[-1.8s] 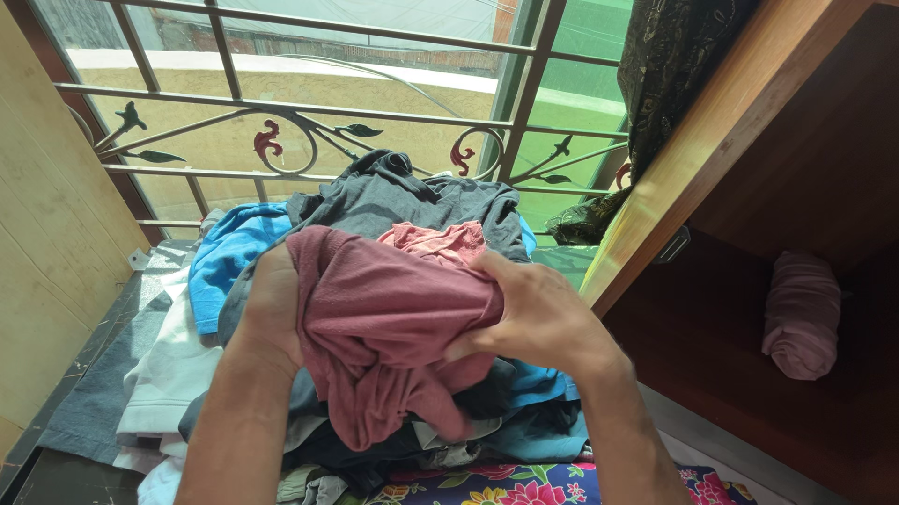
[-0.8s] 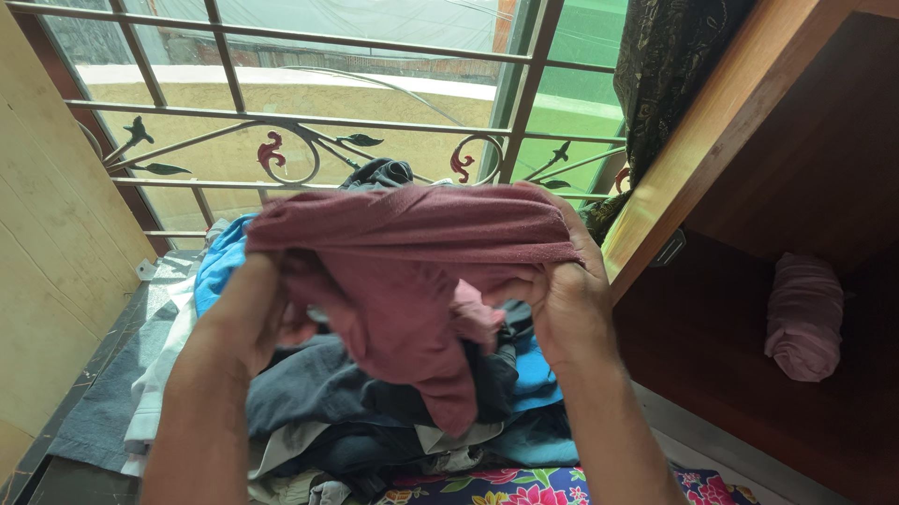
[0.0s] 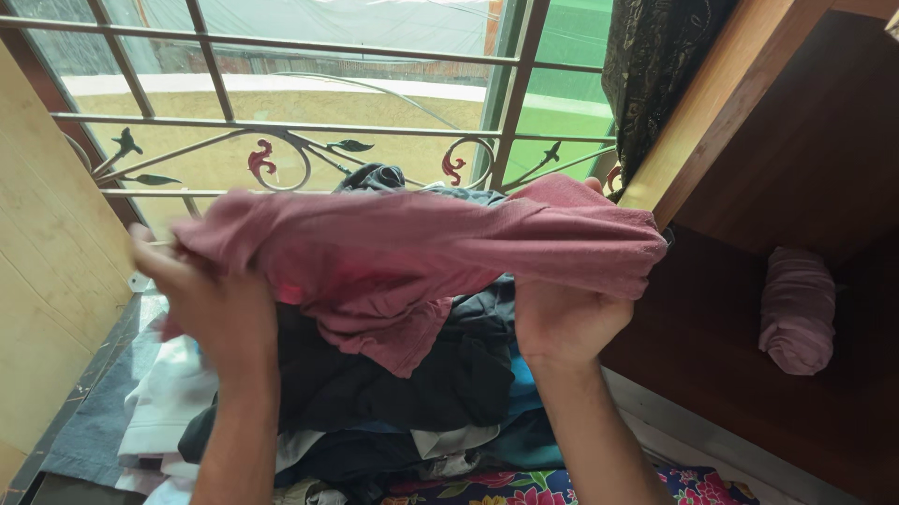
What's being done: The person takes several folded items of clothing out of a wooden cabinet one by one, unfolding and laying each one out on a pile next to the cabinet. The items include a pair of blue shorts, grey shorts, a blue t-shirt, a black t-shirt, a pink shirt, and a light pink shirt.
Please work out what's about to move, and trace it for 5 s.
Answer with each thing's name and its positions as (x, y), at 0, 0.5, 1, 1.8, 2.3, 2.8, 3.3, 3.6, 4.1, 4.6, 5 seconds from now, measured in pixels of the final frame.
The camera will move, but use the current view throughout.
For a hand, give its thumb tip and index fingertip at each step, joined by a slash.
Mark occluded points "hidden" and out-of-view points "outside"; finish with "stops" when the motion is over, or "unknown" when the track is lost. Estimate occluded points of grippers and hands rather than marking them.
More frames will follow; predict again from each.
dusty rose shirt: (407, 260) (407, 275) (414, 269) (419, 404) (403, 262) (403, 254) (398, 292) (381, 298) (383, 296) (399, 311) (399, 311)
left hand: (241, 214)/(152, 212) (229, 233)/(290, 254) (341, 281)/(259, 203) (239, 410)/(261, 369) (329, 285)/(290, 312) (394, 298)/(356, 304) (226, 239)/(242, 235) (266, 316)/(234, 280) (193, 273)/(148, 260) (375, 278)/(342, 241) (409, 349)/(364, 298)
right hand: (633, 249)/(601, 187) (576, 220)/(535, 214) (632, 243)/(575, 208) (575, 250)/(561, 247) (497, 288)/(509, 311) (482, 259)/(467, 262) (584, 225)/(577, 214) (497, 279)/(549, 235) (584, 222)/(586, 222) (441, 290)/(469, 254) (438, 384)/(458, 300)

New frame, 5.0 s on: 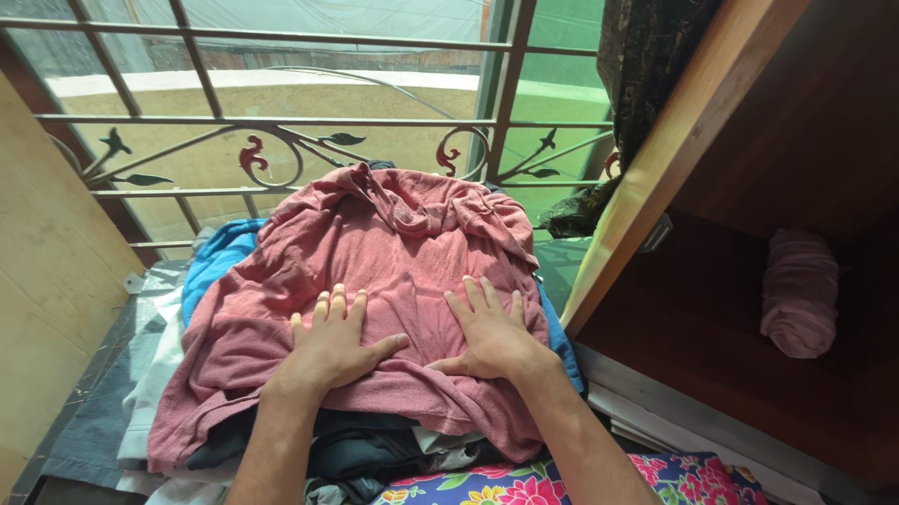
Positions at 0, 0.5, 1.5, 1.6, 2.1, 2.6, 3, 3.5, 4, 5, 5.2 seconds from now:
light pink shirt: (801, 295) (801, 295) (801, 295) (813, 310) (735, 330) (656, 332) (620, 396) (575, 367) (487, 324) (424, 314) (436, 316)
left hand: (404, 341)/(357, 291) (422, 323)/(373, 239) (481, 395)/(473, 310) (483, 396)/(475, 311) (486, 393)/(475, 315) (503, 385)/(484, 309) (486, 343)/(459, 270) (494, 403)/(475, 269) (479, 328)/(472, 299) (385, 285)/(405, 259) (386, 334)/(403, 262)
right hand: (434, 376)/(453, 290) (449, 352)/(467, 263) (737, 326)/(773, 323) (732, 332)/(763, 333) (659, 321)/(724, 307) (641, 344)/(644, 316) (627, 393)/(607, 370) (595, 354)/(583, 341) (491, 313)/(494, 258) (451, 330)/(440, 310) (460, 344)/(445, 325)

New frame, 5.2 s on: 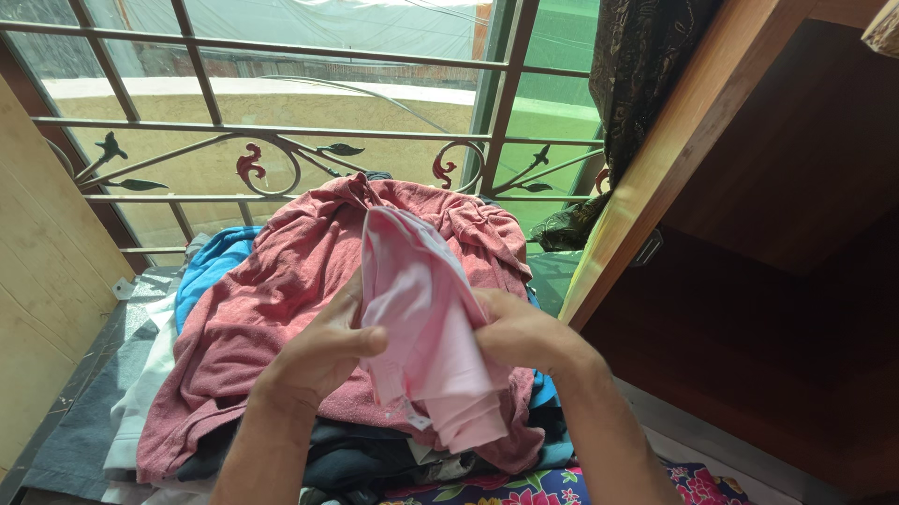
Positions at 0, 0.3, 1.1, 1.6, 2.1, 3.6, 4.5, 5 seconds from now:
light pink shirt: (424, 320) (430, 304) (413, 358) (404, 348) (397, 370) (430, 356) (408, 327) (399, 412)
left hand: (378, 331)/(395, 265) (253, 273)/(385, 228) (331, 293)/(320, 275) (299, 264)/(258, 247) (398, 295)/(383, 281) (310, 338)/(297, 293) (144, 283)/(157, 249) (169, 366)/(180, 338)
right hand: (448, 345)/(434, 327) (457, 297)/(438, 284) (494, 265)/(480, 271) (521, 243)/(497, 259) (455, 364)/(455, 358) (566, 291)/(559, 285) (644, 279)/(609, 246) (637, 315)/(599, 303)

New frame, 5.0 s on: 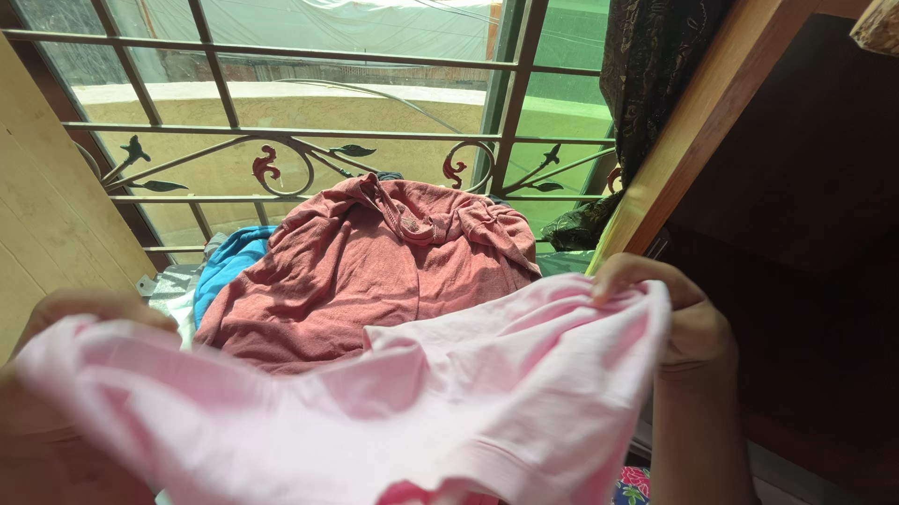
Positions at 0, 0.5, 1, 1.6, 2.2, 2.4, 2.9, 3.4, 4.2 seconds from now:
light pink shirt: (407, 407) (430, 403) (392, 297) (390, 302) (385, 300) (379, 301) (378, 301) (376, 282) (390, 350)
left hand: (189, 360)/(199, 334) (175, 434)/(217, 398) (334, 280)/(322, 320) (395, 287)/(403, 297) (183, 257)/(197, 257) (196, 270)/(193, 278) (361, 321)/(337, 344) (85, 231)/(121, 232) (342, 271)/(319, 256)
right hand: (643, 312)/(604, 300) (630, 297)/(605, 279) (496, 270)/(503, 249) (471, 306)/(503, 276) (547, 228)/(554, 223) (493, 259)/(521, 221) (483, 318)/(486, 308) (643, 225)/(633, 205) (521, 254)/(511, 248)

